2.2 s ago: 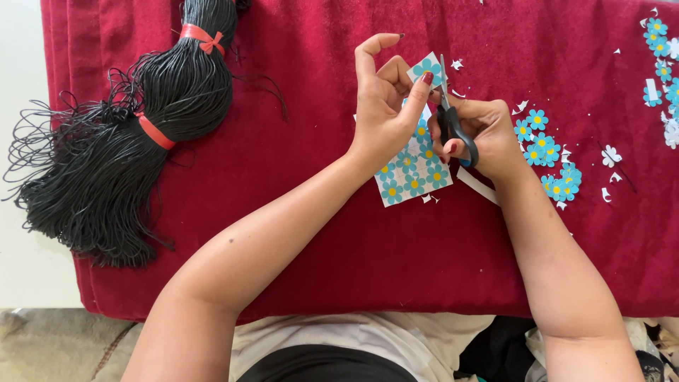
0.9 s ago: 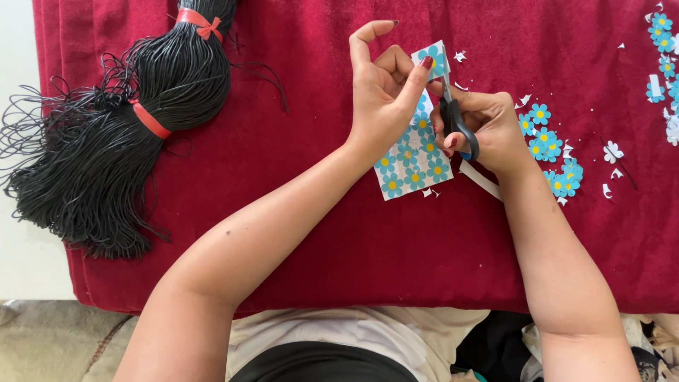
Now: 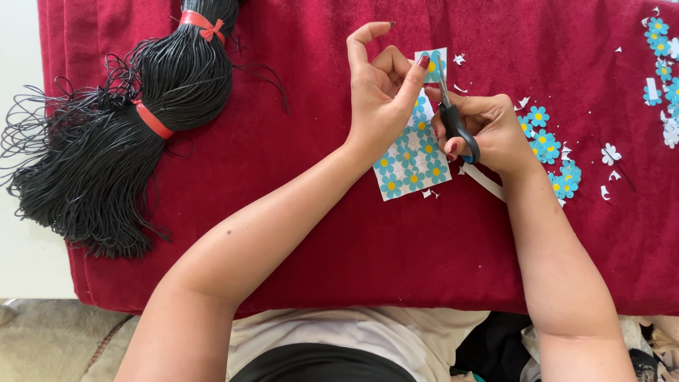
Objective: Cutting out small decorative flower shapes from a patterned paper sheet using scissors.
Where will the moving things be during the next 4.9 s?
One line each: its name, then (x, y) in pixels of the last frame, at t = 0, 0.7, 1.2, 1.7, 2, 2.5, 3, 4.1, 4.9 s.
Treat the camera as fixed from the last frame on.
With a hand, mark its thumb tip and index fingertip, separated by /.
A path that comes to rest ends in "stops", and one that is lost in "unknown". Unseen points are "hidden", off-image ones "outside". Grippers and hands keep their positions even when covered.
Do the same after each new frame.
black-handled scissors: (450, 114) (450, 115) (449, 116) (448, 116) (448, 116) (448, 116) (465, 109) (454, 117) (452, 119)
small paper square with one blue flower: (431, 65) (432, 65) (433, 66) (434, 66) (434, 66) (435, 66) (445, 59) (442, 73) (444, 74)
left hand: (428, 66)/(395, 30) (427, 64)/(394, 29) (425, 64)/(389, 28) (426, 60)/(390, 27) (426, 60)/(390, 29) (425, 60)/(392, 27) (440, 72)/(441, 23) (429, 62)/(446, 31) (433, 64)/(447, 32)
right hand: (444, 147)/(427, 93) (444, 149)/(427, 94) (442, 151)/(426, 94) (443, 151)/(426, 95) (440, 151)/(425, 95) (440, 150)/(425, 95) (475, 143)/(438, 97) (467, 151)/(442, 144) (460, 155)/(419, 101)

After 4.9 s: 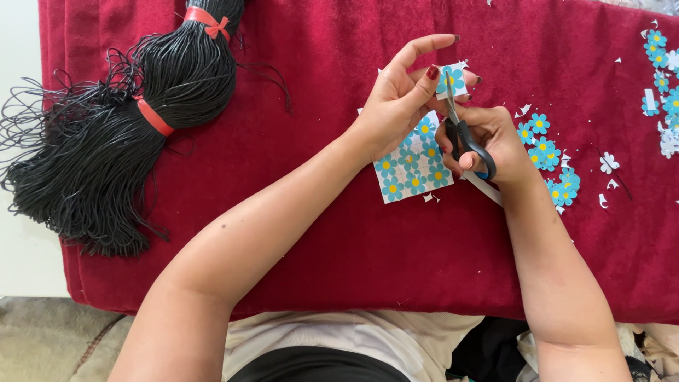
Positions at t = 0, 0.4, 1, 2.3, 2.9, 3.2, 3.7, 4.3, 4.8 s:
black-handled scissors: (456, 126) (457, 127) (458, 125) (460, 125) (458, 122) (481, 105) (470, 119) stops
small paper square with one blue flower: (450, 81) (450, 80) (451, 78) (451, 74) (424, 56) (440, 68) (454, 83) (459, 92) (458, 90)
left hand: (439, 71)/(454, 39) (439, 72)/(454, 40) (438, 73)/(449, 38) (439, 74)/(448, 37) (420, 62)/(409, 25) (440, 72)/(439, 51) (450, 80)/(432, 85) (456, 91)/(444, 64) (455, 90)/(443, 62)
right hand: (465, 163)/(424, 107) (463, 163)/(424, 110) (460, 163)/(428, 103) (459, 160)/(433, 99) (468, 156)/(430, 99) (487, 139)/(455, 75) (466, 155)/(442, 102) (471, 152)/(447, 88) (468, 153)/(444, 98)

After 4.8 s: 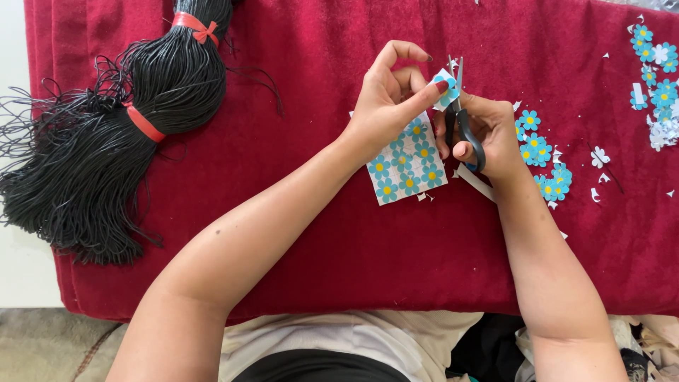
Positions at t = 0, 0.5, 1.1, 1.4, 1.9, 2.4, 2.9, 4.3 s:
black-handled scissors: (459, 114) (459, 113) (459, 113) (458, 113) (471, 105) (469, 106) stops
small paper square with one blue flower: (446, 88) (445, 88) (443, 86) (441, 84) (454, 75) (451, 76) (450, 71) (450, 65)
left hand: (442, 88)/(430, 60) (444, 87)/(432, 61) (440, 83)/(426, 58) (439, 79)/(424, 56) (446, 82)/(440, 100) (449, 91)/(441, 102) (436, 81)/(437, 91) (441, 85)/(434, 99)
right hand: (457, 150)/(433, 96) (454, 152)/(431, 96) (452, 150)/(432, 98) (452, 152)/(433, 107) (464, 142)/(447, 110) (461, 143)/(448, 112) (458, 143)/(441, 94) (458, 144)/(448, 79)

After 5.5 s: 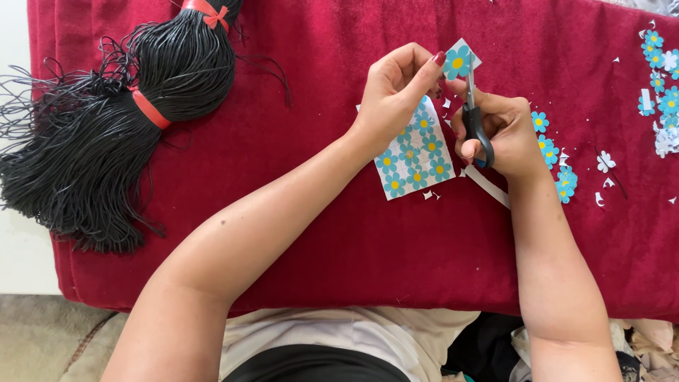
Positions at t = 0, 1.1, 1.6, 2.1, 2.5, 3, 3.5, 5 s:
black-handled scissors: (472, 111) (475, 112) (475, 112) (475, 114) (474, 116) (472, 117) (470, 118) (469, 128)
left hand: (442, 62)/(440, 77) (455, 78)/(445, 92) (455, 80)/(445, 92) (456, 78)/(446, 91) (453, 76)/(447, 90) (454, 75)/(448, 89) (453, 73)/(448, 87) (439, 67)/(439, 77)
right hand: (462, 151)/(449, 84) (477, 150)/(455, 87) (475, 149)/(454, 89) (475, 154)/(452, 92) (474, 154)/(451, 91) (472, 156)/(450, 92) (471, 158)/(449, 93) (471, 170)/(434, 96)

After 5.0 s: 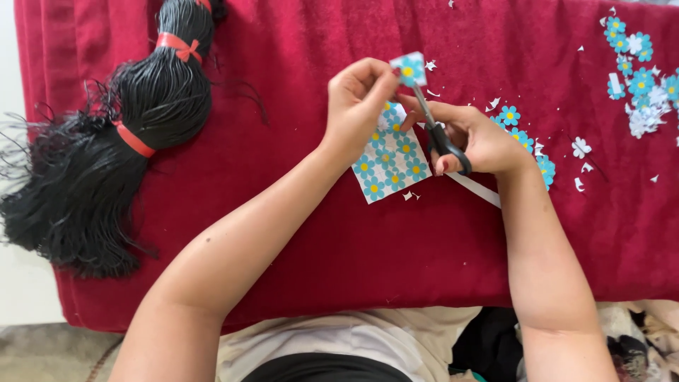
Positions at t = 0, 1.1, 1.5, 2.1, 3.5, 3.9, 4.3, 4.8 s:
black-handled scissors: (434, 128) (468, 89) (451, 113) (440, 129) (433, 126) stops
small paper square with one blue flower: (408, 70) (434, 108) (402, 69) (422, 89) (414, 82) stops
left hand: (398, 74)/(399, 84) (435, 115)/(445, 93) (395, 70)/(412, 53) (416, 88)/(434, 76) (408, 86)/(424, 67) stops
right hand: (438, 168)/(400, 101) (446, 114)/(447, 89) (449, 138)/(422, 139) (443, 161)/(404, 138) (440, 159)/(399, 128) stops

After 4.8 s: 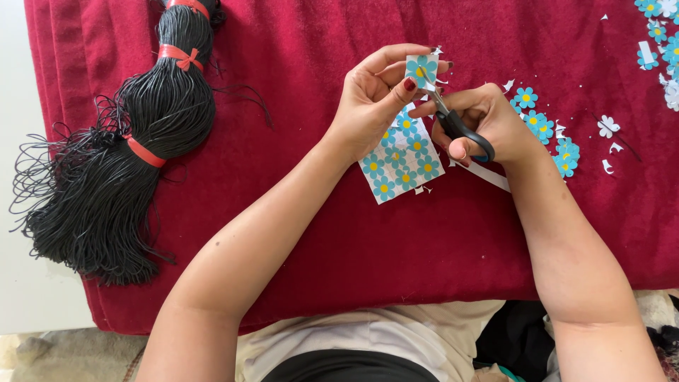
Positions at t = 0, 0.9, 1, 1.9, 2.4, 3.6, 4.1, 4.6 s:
small paper square with one blue flower: (421, 72) (426, 72) (428, 75) (431, 80) (428, 77) (430, 89) stops
left hand: (419, 80)/(431, 55) (426, 86)/(425, 53) (426, 89)/(428, 57) (432, 95)/(436, 65) (428, 90)/(433, 62) (428, 87)/(427, 73) (429, 86)/(422, 82) (430, 89)/(422, 87)

